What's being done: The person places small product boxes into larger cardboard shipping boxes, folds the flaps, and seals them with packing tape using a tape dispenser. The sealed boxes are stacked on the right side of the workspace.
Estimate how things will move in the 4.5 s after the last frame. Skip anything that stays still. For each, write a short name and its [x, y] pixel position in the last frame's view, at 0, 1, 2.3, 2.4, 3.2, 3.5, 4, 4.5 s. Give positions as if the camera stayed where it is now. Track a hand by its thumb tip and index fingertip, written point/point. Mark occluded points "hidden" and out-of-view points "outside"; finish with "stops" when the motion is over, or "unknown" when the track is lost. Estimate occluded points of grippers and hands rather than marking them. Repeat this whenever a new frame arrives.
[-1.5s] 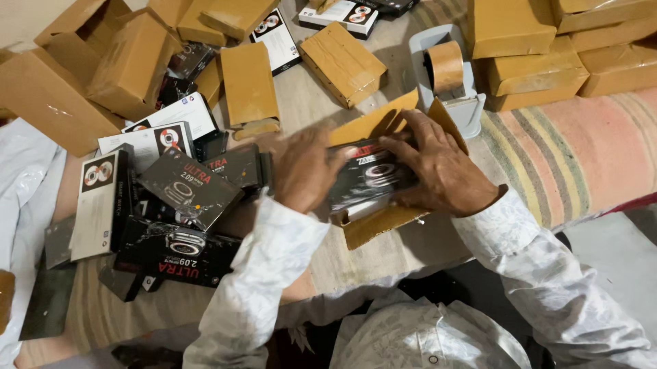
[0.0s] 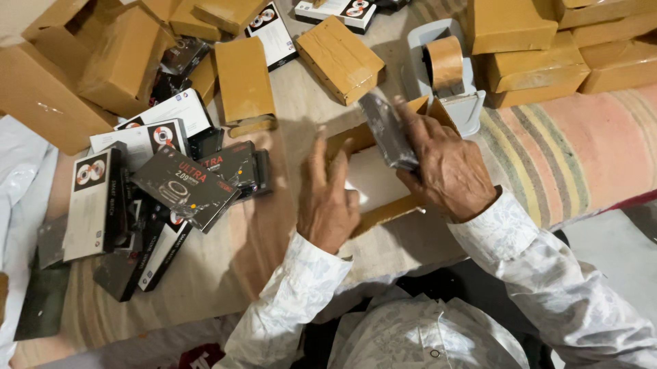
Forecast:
brown cardboard shipping box: [382, 176] [384, 171] [372, 169] [376, 164] [389, 176] [384, 172] [381, 143] [372, 129]
black ULTRA smartwatch box: [388, 129] [391, 164] [367, 172] [372, 167] hidden hidden hidden hidden
left hand: [348, 193]/[340, 143] [358, 192]/[356, 168] [351, 183]/[324, 146] [352, 177]/[322, 140] [390, 185]/[351, 150] [396, 209]/[366, 164] [372, 151]/[368, 115] [418, 176]/[409, 115]
right hand: [398, 177]/[404, 103] [449, 153]/[453, 138] [404, 172]/[402, 125] [402, 170]/[402, 120] [412, 157]/[419, 140] [420, 171]/[420, 154] [412, 185]/[426, 151] [457, 88]/[473, 72]

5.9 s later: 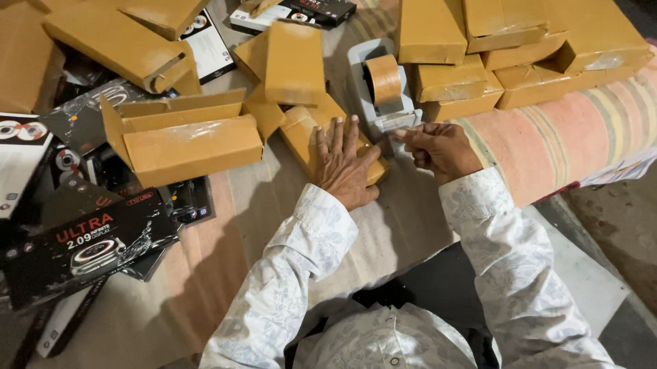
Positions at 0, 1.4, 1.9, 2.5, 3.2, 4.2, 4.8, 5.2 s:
brown cardboard shipping box: [328, 141] [327, 144] [340, 159] [358, 195] [358, 193] [357, 193] [353, 193] [349, 194]
left hand: [373, 194]/[377, 147] [371, 196]/[378, 144] [353, 138]/[340, 104] [344, 154]/[336, 130] [328, 147]/[330, 133] [308, 151]/[313, 140] [329, 153]/[327, 124] [317, 188]/[322, 145]
right hand: [405, 133]/[410, 142] [398, 131]/[398, 148] [384, 159]/[395, 164] [387, 194]/[386, 152] [341, 178]/[374, 151] [306, 240]/[308, 172] [327, 241]/[352, 163] [345, 252]/[353, 189]

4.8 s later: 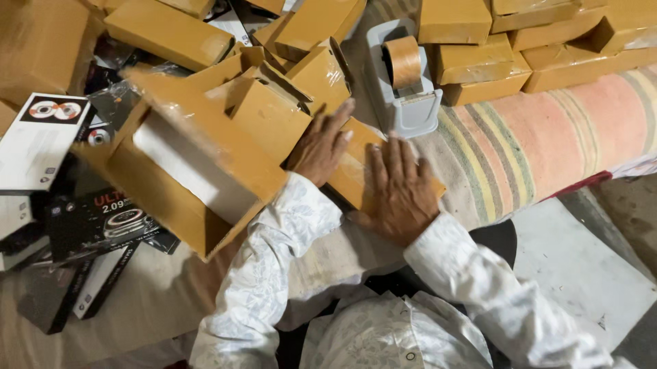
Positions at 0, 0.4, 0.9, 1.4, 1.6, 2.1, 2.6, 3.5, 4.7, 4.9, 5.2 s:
brown cardboard shipping box: [375, 172] [371, 173] [304, 128] [318, 178] [320, 187] [317, 175] [323, 189] [324, 190] outside outside outside
left hand: [351, 132]/[349, 104] [339, 167]/[345, 124] [284, 114]/[276, 102] [309, 165]/[292, 150] [303, 160]/[294, 155] [268, 152]/[250, 142] [293, 170]/[288, 156] [303, 161]/[286, 167] [318, 215]/[300, 192] [320, 214]/[302, 192] [309, 199]/[292, 179]
right hand: [348, 219]/[375, 142] [366, 230]/[376, 166] [303, 174]/[310, 118] [329, 197]/[318, 153] [329, 180]/[327, 147] [356, 132]/[365, 122] [343, 175]/[340, 156] [335, 157]/[346, 147] outside [624, 32]/[628, 10] [493, 127]/[499, 109]

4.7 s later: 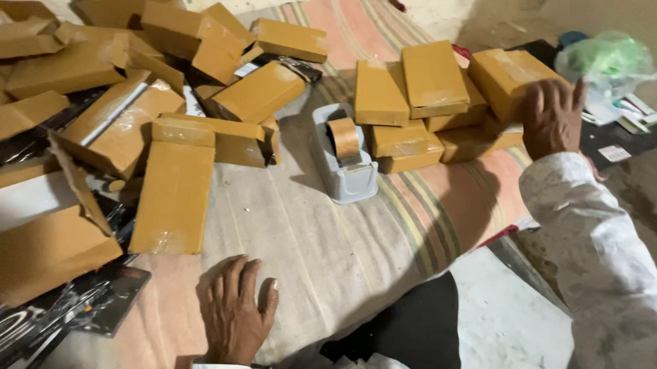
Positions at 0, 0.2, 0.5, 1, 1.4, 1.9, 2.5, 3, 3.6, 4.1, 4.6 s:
brown cardboard shipping box: [515, 84] [502, 69] [473, 80] [473, 80] [473, 80] [473, 80] [473, 80] [473, 80] [473, 80] hidden hidden
slim brown cardboard box: [174, 190] [174, 190] [174, 190] [254, 209] [283, 248] [283, 248] [283, 248] [281, 251] [278, 255] [254, 214] [263, 245]
black ULTRA smartwatch box: [131, 267] [131, 267] [131, 267] [131, 267] [131, 267] [131, 267] [153, 264] [326, 299] [401, 215] [391, 224] [379, 215]
left hand: [274, 284]/[255, 262] [276, 282]/[257, 261] [264, 269]/[246, 250] [250, 258]/[217, 196] [215, 245]/[201, 212] [158, 308]/[172, 275] [153, 271]/[188, 240] [238, 281]/[227, 272] [267, 297]/[252, 232] [226, 248]/[217, 191] [276, 289]/[272, 207]
right hand: [540, 105]/[541, 94] [508, 116]/[507, 101] [424, 193]/[425, 179] [347, 242]/[353, 215] [350, 243]/[355, 217] [350, 246]/[354, 224] [353, 246]/[356, 225] [387, 255]/[372, 225] [440, 228]/[436, 219] [431, 235]/[431, 226] [401, 240]/[411, 228]

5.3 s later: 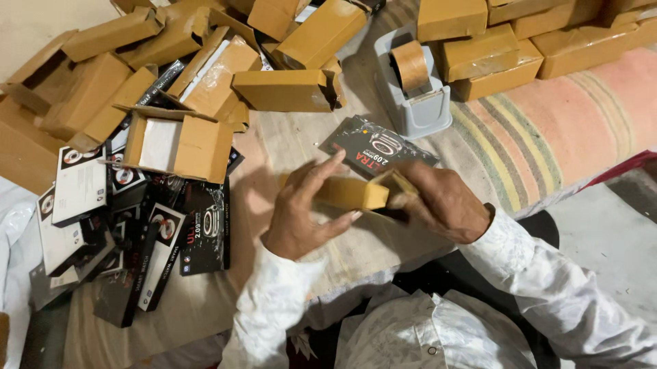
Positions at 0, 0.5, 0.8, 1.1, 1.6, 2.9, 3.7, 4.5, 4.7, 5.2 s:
slim brown cardboard box: [344, 193] [359, 203] [351, 198] [345, 189] [314, 183] [335, 188] [336, 171] [335, 173] [336, 175] [338, 170]
black ULTRA smartwatch box: [378, 150] [378, 150] [378, 150] [378, 150] [378, 150] [459, 209] [325, 172] hidden hidden hidden
left hand: [356, 216]/[347, 161] [363, 195]/[360, 162] [330, 176]/[344, 179] [313, 166]/[334, 170] [265, 159]/[297, 164] [366, 160]/[377, 171] [288, 179]/[313, 148] [298, 152]/[300, 136] [303, 159]/[313, 153] [380, 188]/[312, 156]
right hand: [394, 194]/[390, 172] [382, 173]/[366, 181] [393, 156]/[379, 164] [375, 229]/[371, 208] [396, 192]/[408, 175] [499, 221]/[485, 188] [368, 180]/[357, 165] [363, 146]/[350, 136] [356, 153]/[345, 147] [360, 169]/[351, 153]

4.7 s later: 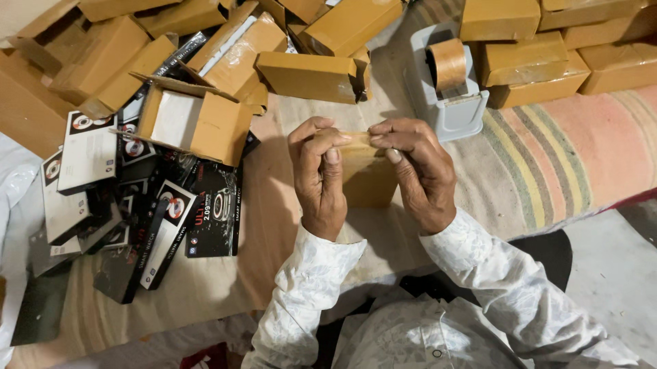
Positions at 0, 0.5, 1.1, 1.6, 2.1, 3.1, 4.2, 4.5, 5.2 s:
slim brown cardboard box: [364, 169] [366, 164] [342, 160] [342, 162] [338, 162] [336, 166] [338, 183] [338, 169] [362, 159]
left hand: [334, 149]/[343, 143] [408, 187]/[344, 147] [386, 174]/[395, 127] [407, 170]/[413, 144] [405, 167]/[406, 152] [401, 168]/[418, 142] [388, 213]/[367, 136] [384, 183]/[349, 116] [366, 156]/[325, 114]
right hand: [391, 148]/[380, 141] [391, 166]/[386, 148] [463, 129]/[466, 122] [447, 79]/[466, 65] [462, 95]/[480, 79] [441, 131]/[446, 139] [393, 177]/[403, 132] [391, 184]/[419, 131] [382, 138]/[387, 109]

